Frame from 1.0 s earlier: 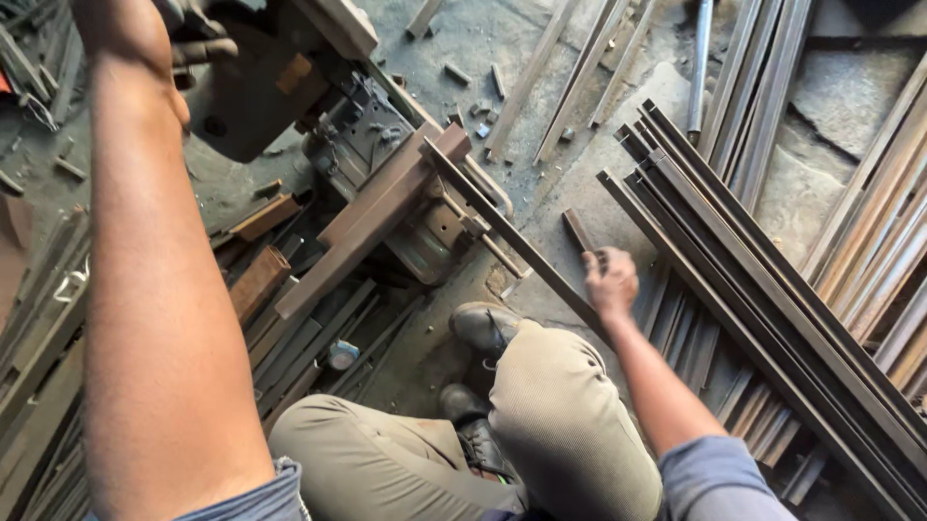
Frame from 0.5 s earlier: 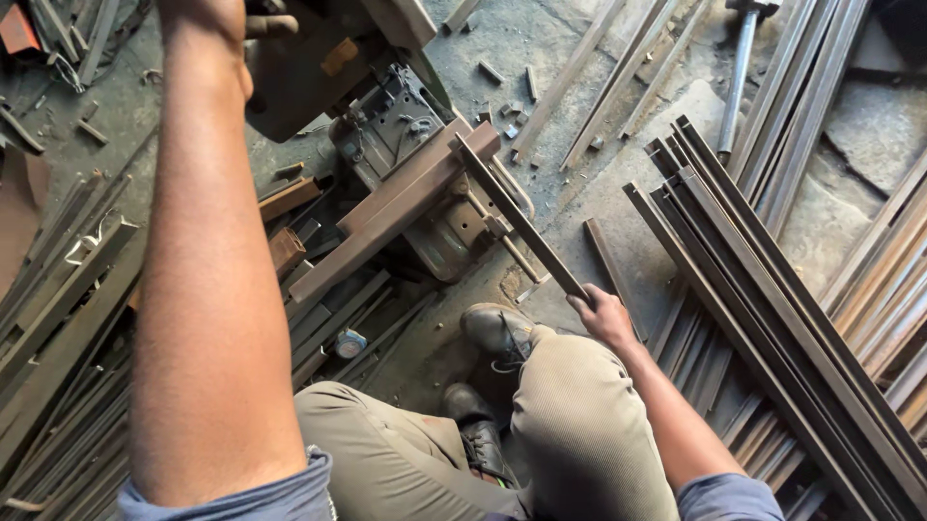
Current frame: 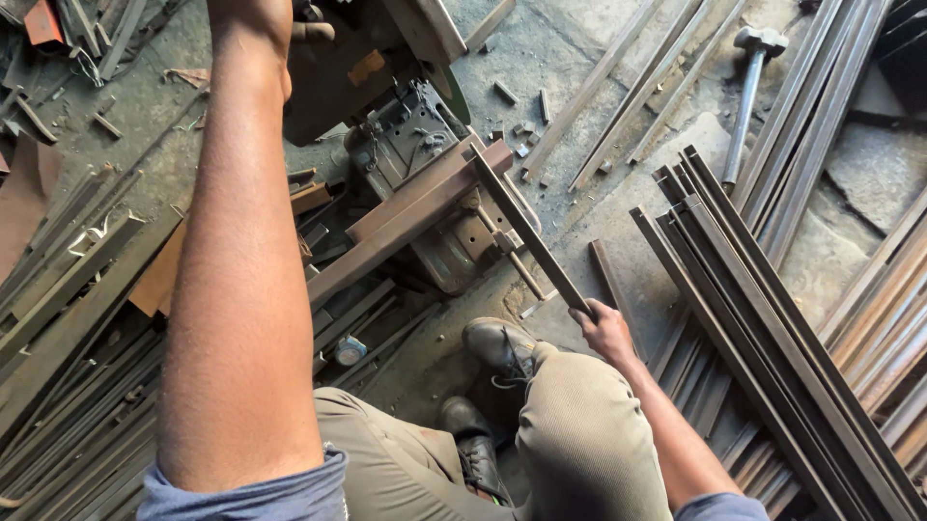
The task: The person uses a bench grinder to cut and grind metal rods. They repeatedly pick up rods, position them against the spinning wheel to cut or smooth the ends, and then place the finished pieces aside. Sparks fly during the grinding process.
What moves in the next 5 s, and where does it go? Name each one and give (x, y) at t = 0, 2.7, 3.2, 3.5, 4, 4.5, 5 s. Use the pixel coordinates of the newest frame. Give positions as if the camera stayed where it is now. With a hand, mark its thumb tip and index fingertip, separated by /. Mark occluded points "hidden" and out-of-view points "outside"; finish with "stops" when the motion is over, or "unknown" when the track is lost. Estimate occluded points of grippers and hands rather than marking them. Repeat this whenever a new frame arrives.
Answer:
long steel angle bar: (591, 314) (558, 289) (569, 301) (574, 298) (585, 286) (591, 273) (610, 279)
short steel angle piece: (610, 287) (480, 181) (513, 198) (549, 230) (590, 266) stops
right hand: (574, 312)/(576, 310) (478, 195)/(462, 167) (495, 217)/(492, 186) (589, 197)/(600, 181) (554, 277)/(572, 255) (574, 258)/(570, 272) (594, 255)/(583, 272)

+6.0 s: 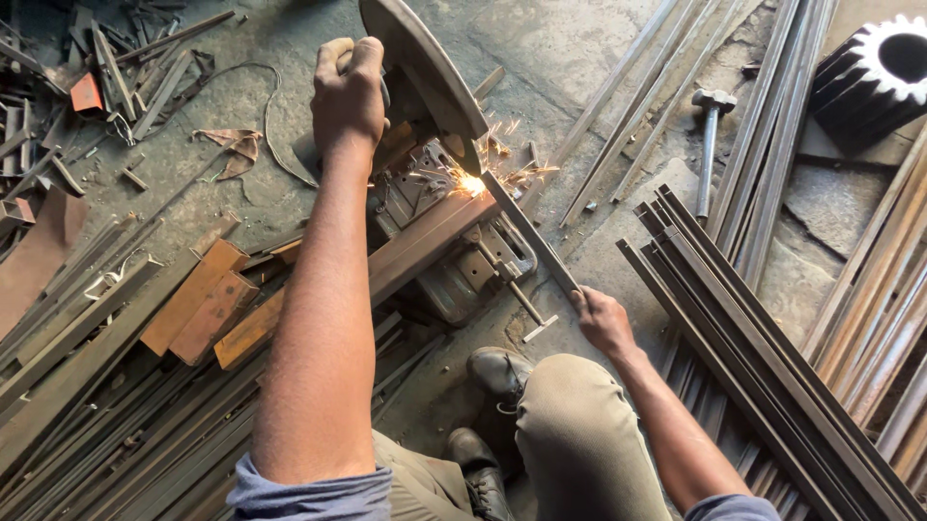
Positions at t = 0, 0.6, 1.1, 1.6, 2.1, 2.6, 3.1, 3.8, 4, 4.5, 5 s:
chop saw head with handle: (408, 94) (413, 93) (439, 105) (448, 106) (451, 101) (445, 101) (440, 88) (429, 77) (428, 77) (425, 77) (431, 72)
long steel angle bar: (591, 311) (597, 341) (642, 408) (642, 426) (702, 304) (736, 80) (686, 103) (649, 103) (638, 113) (631, 111) (632, 103)
left hand: (367, 42)/(355, 43) (367, 38)/(364, 42) (397, 62)/(385, 56) (408, 75)/(388, 65) (410, 72)/(393, 64) (406, 71)/(389, 62) (399, 58)/(387, 50) (386, 54)/(376, 45) stops
right hand: (575, 294)/(574, 292) (580, 330)/(590, 307) (682, 477)/(708, 472) (674, 486)/(668, 514) (675, 310)/(671, 328) (642, 160)/(667, 118) (594, 296)/(605, 275) (567, 206)/(597, 202) (566, 200)/(599, 194) (568, 203)/(592, 194) (548, 200)/(568, 185)

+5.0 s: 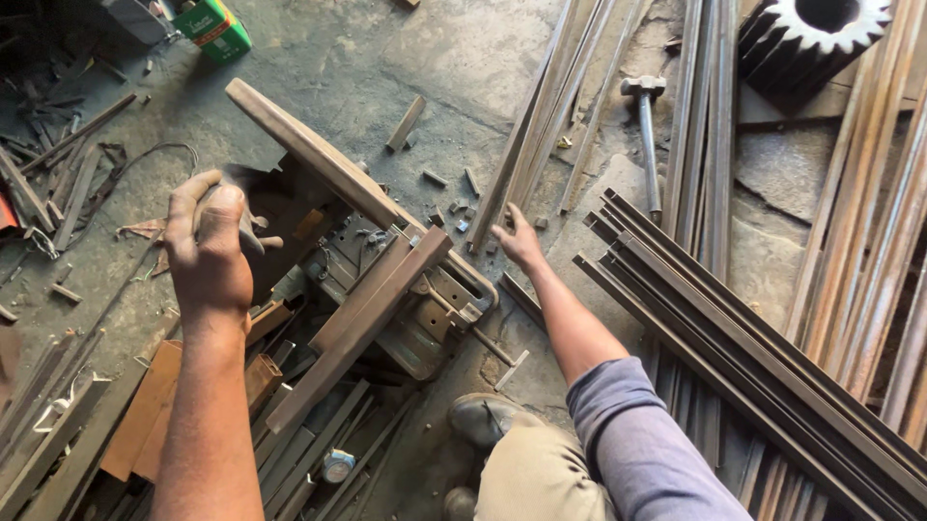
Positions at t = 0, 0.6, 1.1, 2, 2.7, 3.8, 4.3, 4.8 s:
chop saw head with handle: (297, 181) (302, 151) (303, 151) (298, 176) (287, 186) (303, 216) (315, 231) (318, 225)
long steel angle bar: (547, 116) (546, 117) (535, 141) stops
long steel angle bar: (746, 405) (746, 405) (746, 405) (735, 414) (713, 411) (612, 374) (613, 380) (611, 386)
left hand: (227, 193)/(225, 171) (217, 178)/(219, 153) (222, 170)/(224, 148) (223, 171)/(222, 151) (225, 182)/(218, 165) (289, 221)/(246, 196) (332, 256)/(283, 226) (342, 261)/(290, 229)
right hand: (492, 225)/(511, 202) (507, 199)/(515, 197) (530, 193)/(527, 200) (652, 355)/(674, 336) (629, 357)/(633, 361) (501, 326)/(515, 318) (498, 322)/(515, 324) (494, 321)/(511, 321)

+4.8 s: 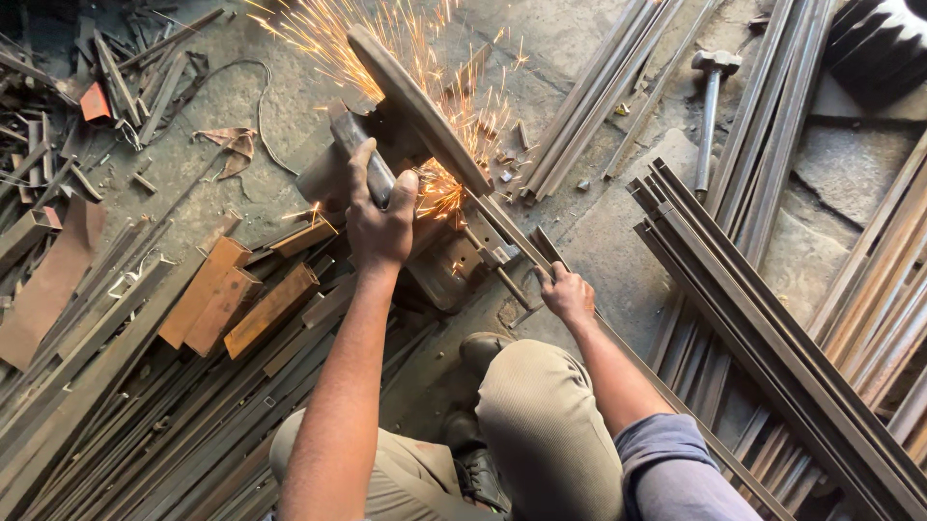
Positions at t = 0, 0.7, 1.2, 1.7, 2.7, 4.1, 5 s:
chop saw head with handle: (394, 137) (397, 133) (397, 132) (399, 130) (403, 125) (405, 121) (415, 131)
left hand: (411, 175)/(368, 139) (413, 179)/(373, 144) (412, 178)/(373, 143) (414, 179)/(374, 145) (419, 184)/(380, 149) (413, 148)/(377, 114) (441, 181)/(403, 144)
right hand: (536, 269)/(553, 273) (536, 273)/(551, 275) (533, 274)/(545, 269) (532, 278)/(545, 257) (524, 280)/(550, 244) (563, 293)/(577, 292) (561, 288)/(576, 290)

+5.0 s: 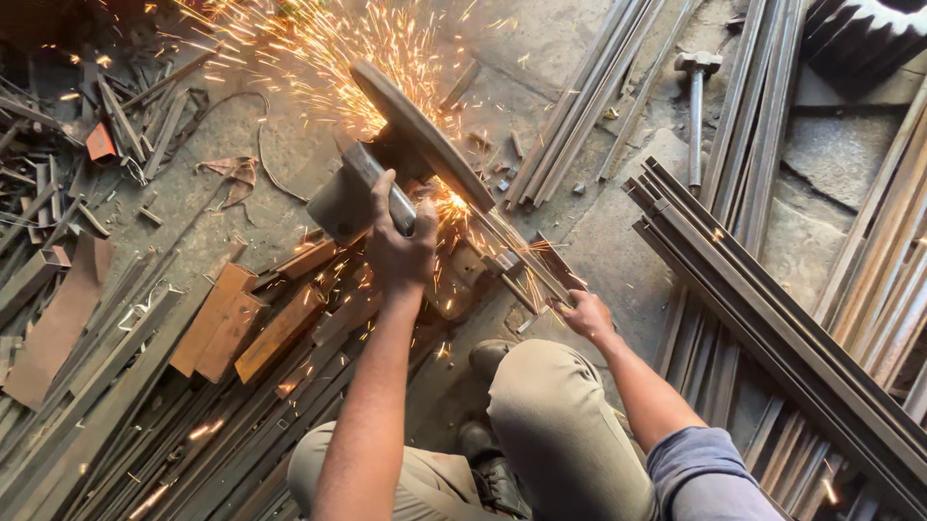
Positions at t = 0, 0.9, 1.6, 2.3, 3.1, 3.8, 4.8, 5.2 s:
chop saw head with handle: (398, 156) (372, 115) (369, 118) (363, 122) (368, 125) (395, 119) (392, 136) (387, 145)
long steel angle bar: (623, 362) (639, 352) (632, 349) (640, 341) (635, 349) (648, 376) (661, 380) (680, 382)
left hand: (426, 201)/(388, 169) (353, 110)/(326, 94) (355, 114)/(328, 97) (354, 116)/(326, 98) (355, 120)/(329, 103) (371, 111)/(343, 100) (378, 123)/(348, 112) (377, 128)/(349, 115)
right hand: (551, 304)/(566, 305) (584, 303)/(590, 283) (559, 307)/(573, 296) (590, 287)/(584, 289) (573, 306)/(582, 299) (663, 333)/(678, 325) (769, 462)/(759, 444) (829, 486)/(790, 442)

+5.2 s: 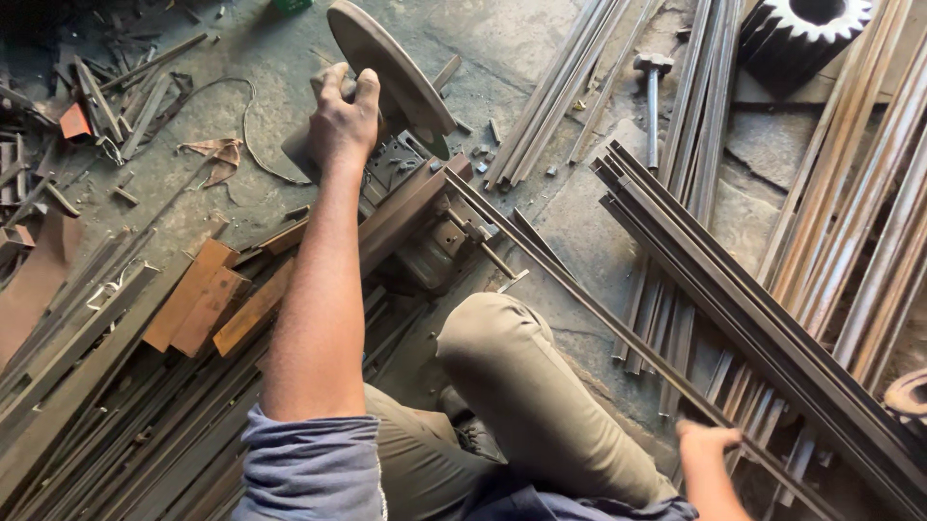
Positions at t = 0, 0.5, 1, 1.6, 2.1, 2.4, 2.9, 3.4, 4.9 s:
chop saw head with handle: (377, 94) (409, 91) (411, 80) (389, 81) (376, 75) (375, 78) (373, 78) (366, 84) (364, 82)
long steel angle bar: (637, 347) (814, 273) outside (617, 304) (587, 287) (579, 284) (573, 275) (567, 276) (561, 283)
left hand: (369, 73)/(342, 65) (427, 64)/(402, 51) (442, 62)/(416, 47) (394, 76)/(387, 47) (360, 54)/(325, 52) (367, 62)/(326, 57) (366, 74)/(326, 64) (361, 77)/(322, 63) (360, 87)/(326, 74)
right hand: (764, 428)/(732, 395) outside/(924, 322) (859, 61)/(885, 61) (587, 294)/(609, 288) (564, 268)/(568, 281) (558, 263)/(562, 274) (550, 256)/(557, 275) (545, 257)/(558, 280) (533, 278)/(543, 275)

